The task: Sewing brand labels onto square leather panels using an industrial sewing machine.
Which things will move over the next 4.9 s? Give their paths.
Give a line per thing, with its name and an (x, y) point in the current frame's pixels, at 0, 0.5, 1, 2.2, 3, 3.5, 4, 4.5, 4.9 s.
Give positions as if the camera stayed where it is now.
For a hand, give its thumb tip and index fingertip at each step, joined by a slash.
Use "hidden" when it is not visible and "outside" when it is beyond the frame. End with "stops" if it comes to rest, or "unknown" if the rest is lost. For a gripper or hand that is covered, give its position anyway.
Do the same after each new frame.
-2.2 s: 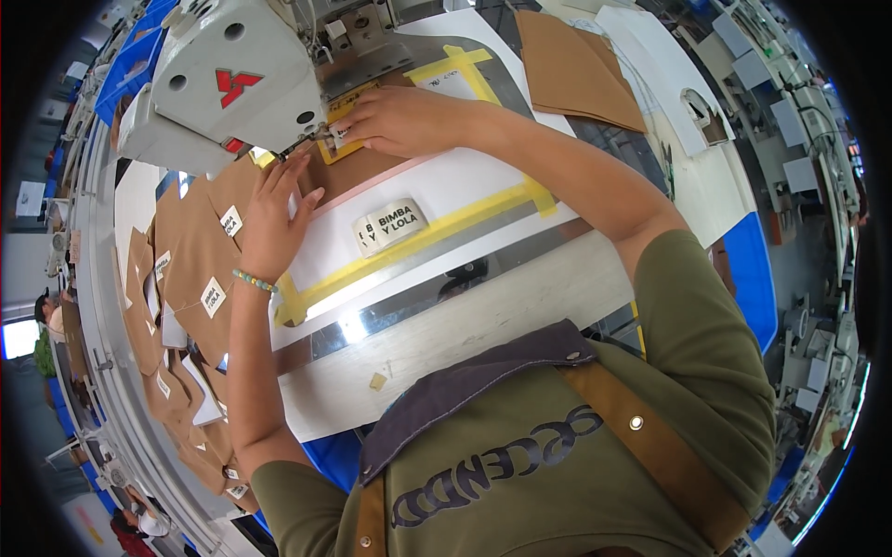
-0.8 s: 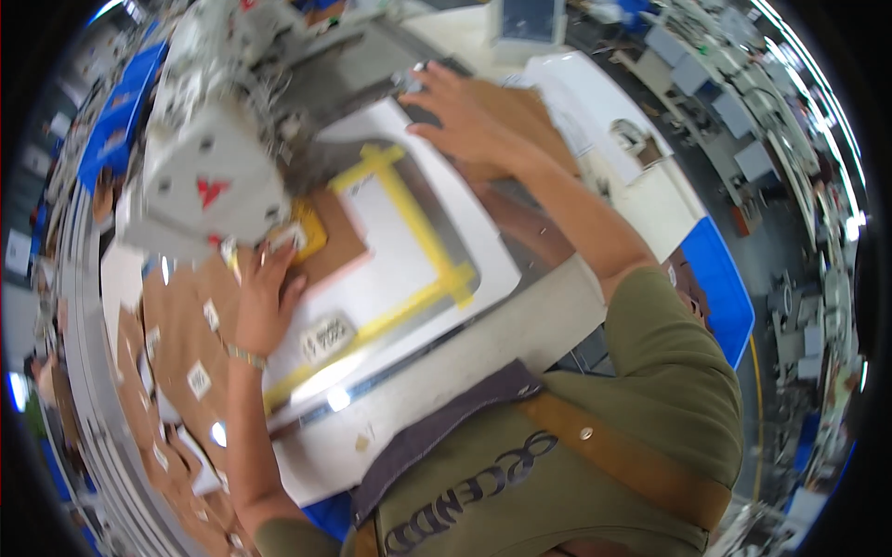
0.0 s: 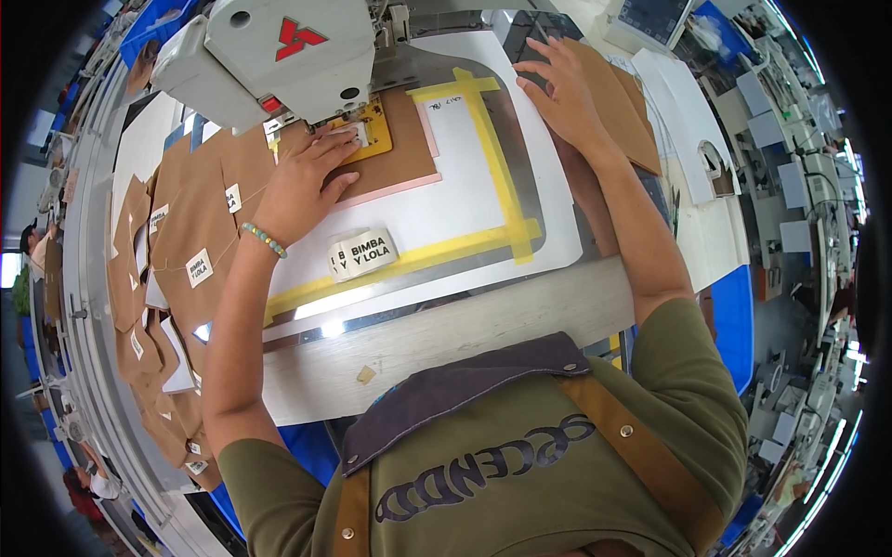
brown leather panel with sewn label: (357, 150) (357, 141) (347, 136) (237, 171) (248, 182) stops
plain brown leather panel: hidden hidden hidden (606, 107) (600, 96) (545, 103) (464, 130) (475, 155) (479, 155)
stack of brown leather panels: (613, 104) (613, 104) (613, 104) (613, 104) (613, 104) (613, 104) (613, 104) (558, 89) (558, 84)
left hand: (345, 177)/(353, 145) (344, 163)/(354, 133) (311, 173)/(300, 139) (204, 228)/(206, 215) (276, 225)/(286, 194) (307, 222)/(317, 190) (360, 219)/(372, 192) (367, 208)/(396, 179) (393, 224)/(401, 179)
right hand: (521, 82)/(516, 67) (522, 87)/(518, 74) (492, 116)/(479, 102) (569, 132)/(569, 119) (590, 121)/(589, 116) (502, 126)/(490, 117) (426, 189)/(405, 181) (575, 111)/(570, 99) (570, 126)/(577, 119)

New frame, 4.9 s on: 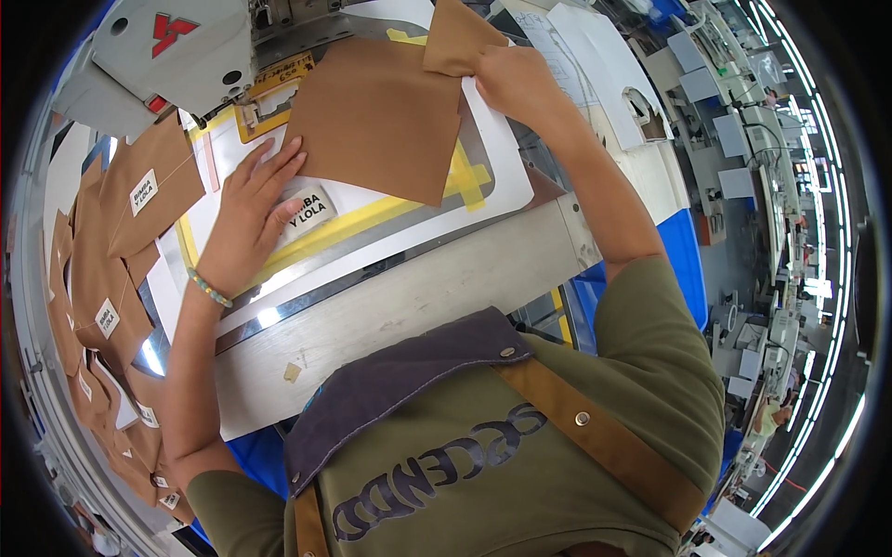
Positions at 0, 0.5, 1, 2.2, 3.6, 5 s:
plain brown leather panel: (376, 118) (381, 119) (396, 125) (299, 124) (285, 124) (286, 124)
stack of brown leather panels: (463, 39) (509, 26) (514, 46) stops
single white brand label: hidden (326, 211) (326, 211) (326, 211) (326, 211) (303, 193)
left hand: (293, 205)/(299, 157) (305, 198)/(296, 149) (302, 186)/(314, 143) (275, 191)/(249, 158) (220, 224)/(223, 181) (326, 255)/(292, 169)
right hand: (480, 81)/(487, 74) (528, 38)/(527, 10) (407, 165)/(443, 109) (388, 161)/(386, 100) (379, 172)/(356, 131) (349, 193)/(337, 187)

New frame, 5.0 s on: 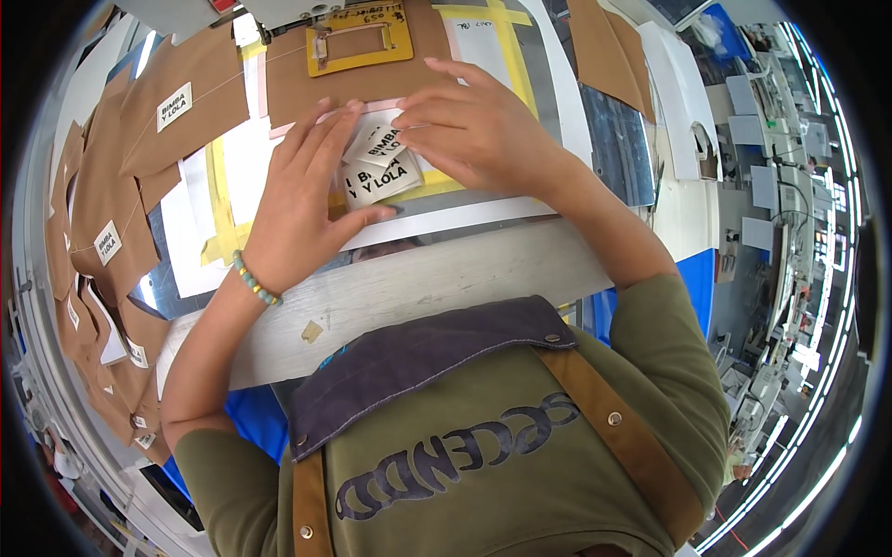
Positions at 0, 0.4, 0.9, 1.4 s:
single white brand label: (382, 141) (395, 24) (343, 35) (343, 33)
left hand: (377, 212)/(363, 111) (372, 185)/(383, 126) (334, 106)/(335, 56) (335, 100)/(336, 57)
right hand: (418, 152)/(407, 142) (429, 46)/(424, 36) (378, 67)/(373, 46) (362, 78)/(352, 49)

